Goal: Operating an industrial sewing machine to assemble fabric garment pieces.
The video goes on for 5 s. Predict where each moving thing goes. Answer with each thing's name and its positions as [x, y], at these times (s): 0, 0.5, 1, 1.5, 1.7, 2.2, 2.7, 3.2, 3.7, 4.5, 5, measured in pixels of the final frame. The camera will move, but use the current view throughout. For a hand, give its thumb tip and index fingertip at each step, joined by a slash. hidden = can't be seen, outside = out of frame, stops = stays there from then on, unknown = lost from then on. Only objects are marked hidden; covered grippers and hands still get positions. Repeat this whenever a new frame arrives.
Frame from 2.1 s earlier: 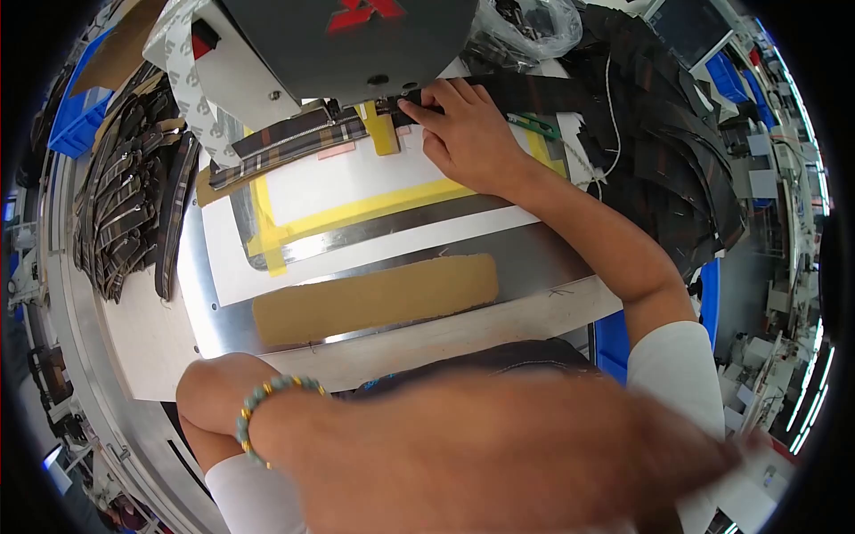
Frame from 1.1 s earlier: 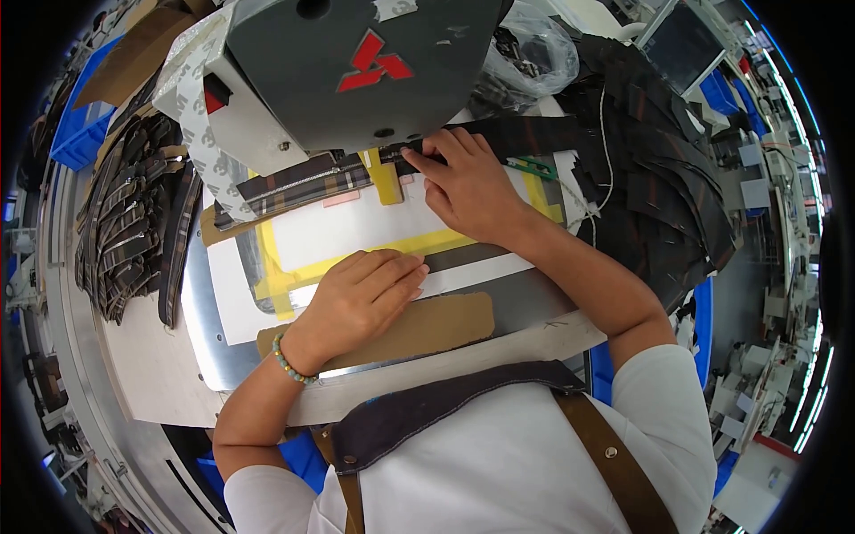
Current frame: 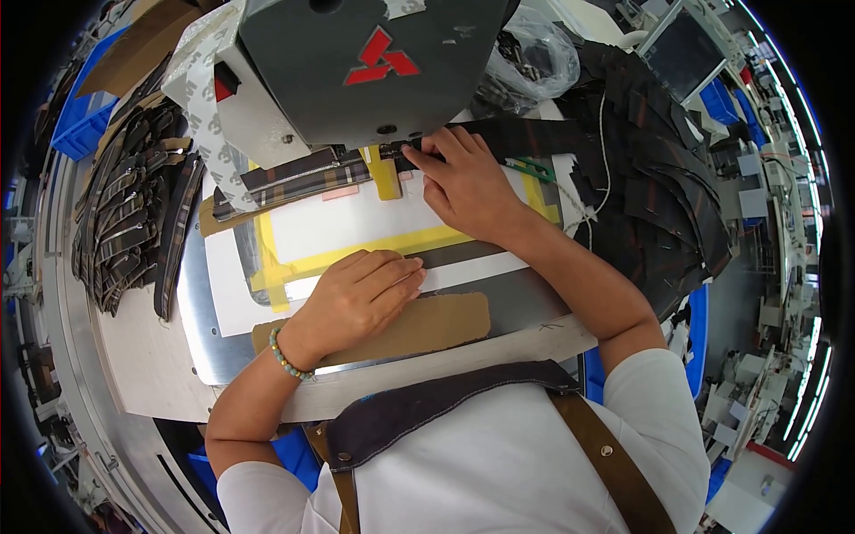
dark plaid fabric strip with zipper: [397, 154] [397, 152] [399, 151] [398, 153] [397, 153] [397, 157] [398, 157] [401, 155] [390, 170] [450, 288] [406, 273]
green thread snips: [530, 170] [530, 170] [530, 170] [530, 170] [530, 170] [530, 170] [530, 170] [530, 170] [530, 170] [503, 175] [461, 216]
left hand: [408, 292]/[417, 274] [407, 292]/[416, 274] [350, 239]/[360, 201] [287, 196]/[318, 155] [293, 195]/[320, 156] [326, 195]/[342, 165] [330, 193]/[340, 168] [332, 193]/[339, 169] [337, 201]/[347, 176] [403, 307]/[438, 276] [362, 289]/[402, 249]
right hand: [434, 182]/[412, 155] [432, 179]/[413, 153] [432, 178]/[414, 153] [430, 179]/[413, 155] [429, 179]/[413, 157] [426, 178]/[413, 161] [425, 175]/[416, 161] [423, 181]/[414, 160] [416, 183]/[413, 171] [514, 188]/[494, 160] [434, 233]/[427, 223]

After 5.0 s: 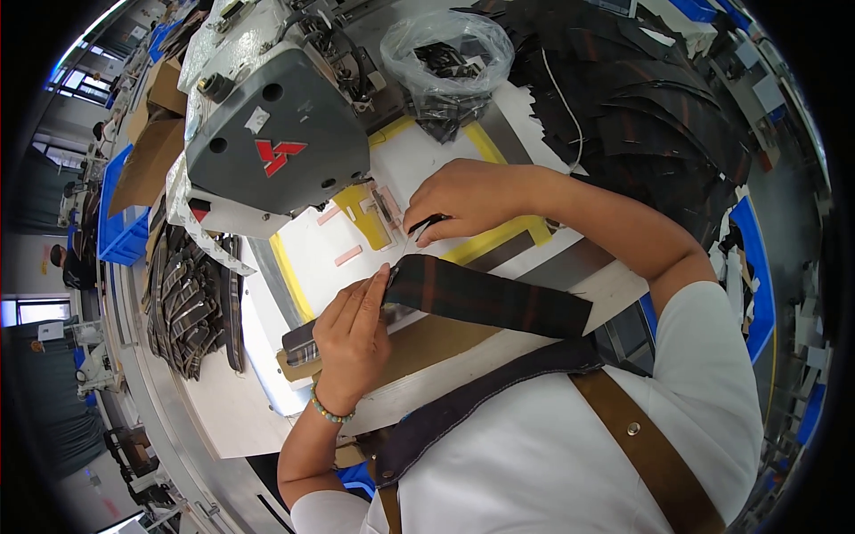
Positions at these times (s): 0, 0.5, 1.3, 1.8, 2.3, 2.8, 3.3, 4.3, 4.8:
dark plaid fabric strip with zipper: [397, 284] [452, 298] [463, 294] stops
green thread snips: [430, 222] [432, 133] [410, 156] [424, 155] [447, 164] [470, 195] [516, 159] [453, 233] [503, 166]
left hand: [373, 307]/[388, 266] [451, 333]/[432, 288] [428, 296]/[429, 264] [418, 264]/[419, 231] [383, 216]/[395, 187] [431, 271]/[455, 237] [414, 244]/[414, 240] [418, 250]/[418, 242] [427, 270]/[419, 258]
right hand: [422, 243]/[420, 235] [398, 166]/[396, 147] [354, 167]/[357, 162] [374, 171]/[378, 171] [406, 201]/[407, 201] [433, 230]/[442, 232] [504, 171]/[505, 164] [441, 246]/[459, 231] [498, 197]/[490, 158]

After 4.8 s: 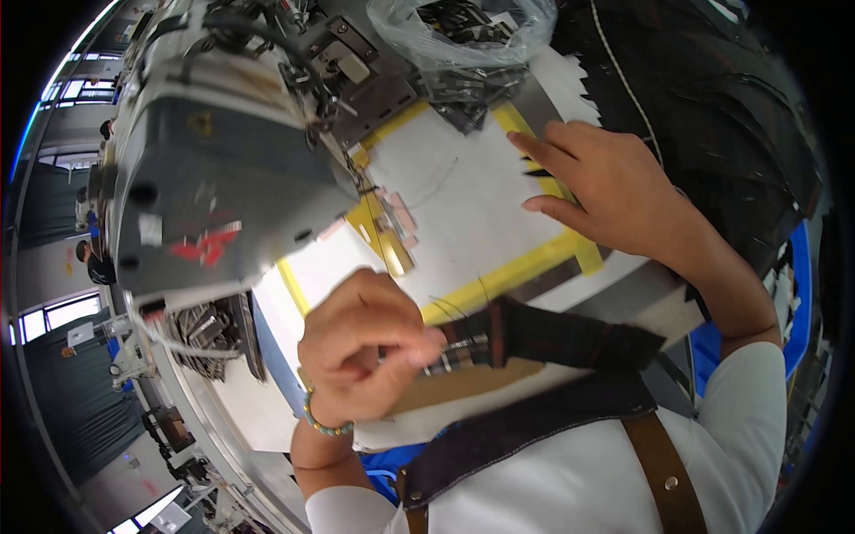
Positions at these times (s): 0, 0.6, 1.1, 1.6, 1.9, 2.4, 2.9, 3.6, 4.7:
green thread snips: [545, 168] [534, 150] [532, 150] [552, 164] [554, 166] [552, 165] [613, 179] stops
left hand: [441, 344]/[429, 334] [410, 431]/[398, 397] [351, 236]/[352, 229] [343, 203]/[341, 206] [339, 199]/[337, 205] [345, 202]/[342, 198] [363, 210]/[358, 204] [351, 202]/[346, 199] [344, 206]/[342, 204]
right hand: [538, 211]/[527, 152] [555, 194]/[525, 136] [532, 179]/[519, 137] [518, 167]/[509, 130] [515, 165]/[511, 134] [517, 164]/[505, 125] [426, 203]/[412, 182] [380, 173]/[385, 169] [369, 190]/[350, 177]

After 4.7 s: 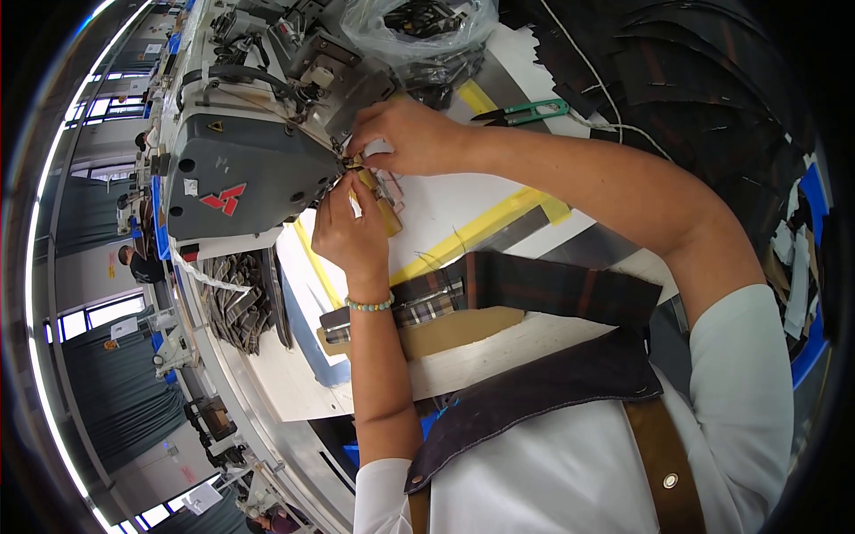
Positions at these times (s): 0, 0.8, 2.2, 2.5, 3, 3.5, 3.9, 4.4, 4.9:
left hand: [351, 180]/[349, 178] [353, 175]/[350, 175] [359, 171]/[349, 170] [398, 185]/[377, 159] [400, 209]/[397, 206] [389, 198]/[396, 202] [381, 201]/[390, 203] [387, 190]/[392, 190] [376, 163]/[386, 165]
right hand: [370, 165]/[353, 155] [371, 162]/[356, 153] [369, 154]/[365, 152] [414, 142]/[411, 144] [423, 175]/[425, 175] outside outside [424, 28]/[429, 15] [382, 137]/[376, 134]

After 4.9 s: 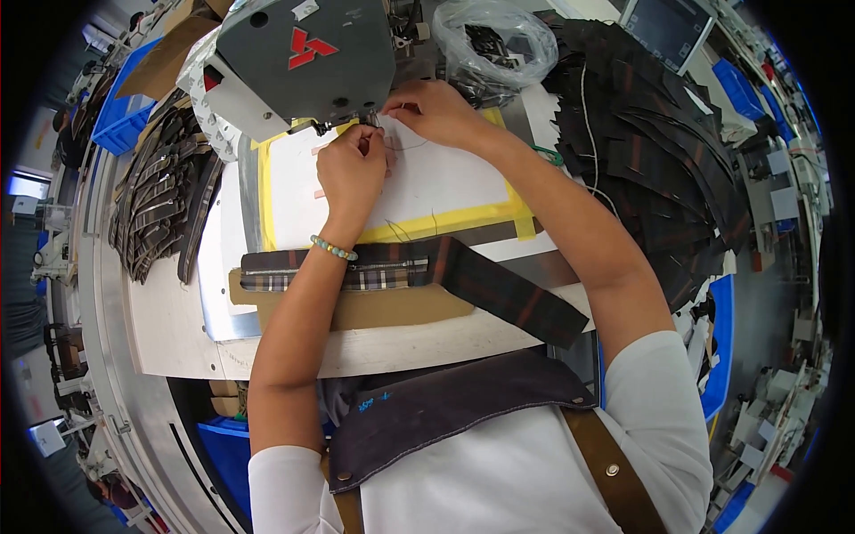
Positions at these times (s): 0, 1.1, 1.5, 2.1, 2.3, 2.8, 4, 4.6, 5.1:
left hand: [379, 133]/[383, 140] [380, 131]/[380, 142] [378, 131]/[379, 139] [378, 131]/[379, 139] [377, 132]/[376, 138] [386, 161]/[389, 146] [366, 148]/[366, 141] [363, 145]/[362, 140] [362, 142]/[362, 136]
right hand: [394, 115]/[387, 111] [392, 115]/[387, 112] [386, 123]/[377, 116] [385, 124]/[379, 120] [384, 124]/[378, 121] [420, 165]/[418, 165] [395, 120]/[390, 115] [390, 123]/[384, 123] [394, 118]/[386, 111]

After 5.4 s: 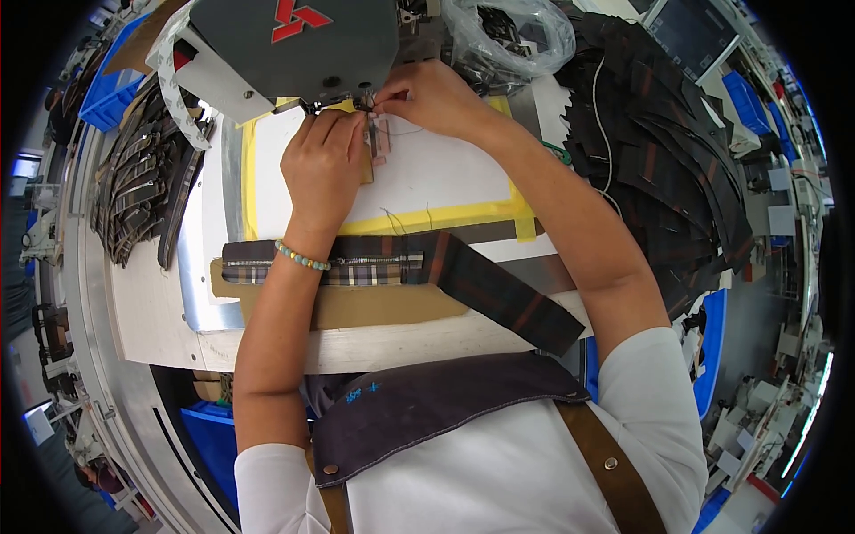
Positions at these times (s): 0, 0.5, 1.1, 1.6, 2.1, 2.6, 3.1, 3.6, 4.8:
dark plaid fabric strip with zipper: [433, 258] [433, 258] [433, 258] [433, 258] [433, 258] [433, 258] [430, 265] [433, 226] [416, 148]
left hand: [360, 124]/[358, 119] [360, 127]/[360, 120] [375, 136]/[377, 114] [340, 152]/[339, 149] [325, 151]/[323, 150] [318, 149]/[317, 145] [278, 147]/[279, 142] [326, 243]/[315, 212] [415, 178]/[414, 166]
right hand: [385, 109]/[379, 101] [385, 117]/[383, 107] [409, 126]/[406, 125] [655, 33]/[663, 42] [679, 70]/[699, 87] [671, 142]/[672, 134] [509, 308]/[515, 272] [528, 191]/[527, 181] [468, 127]/[479, 134]

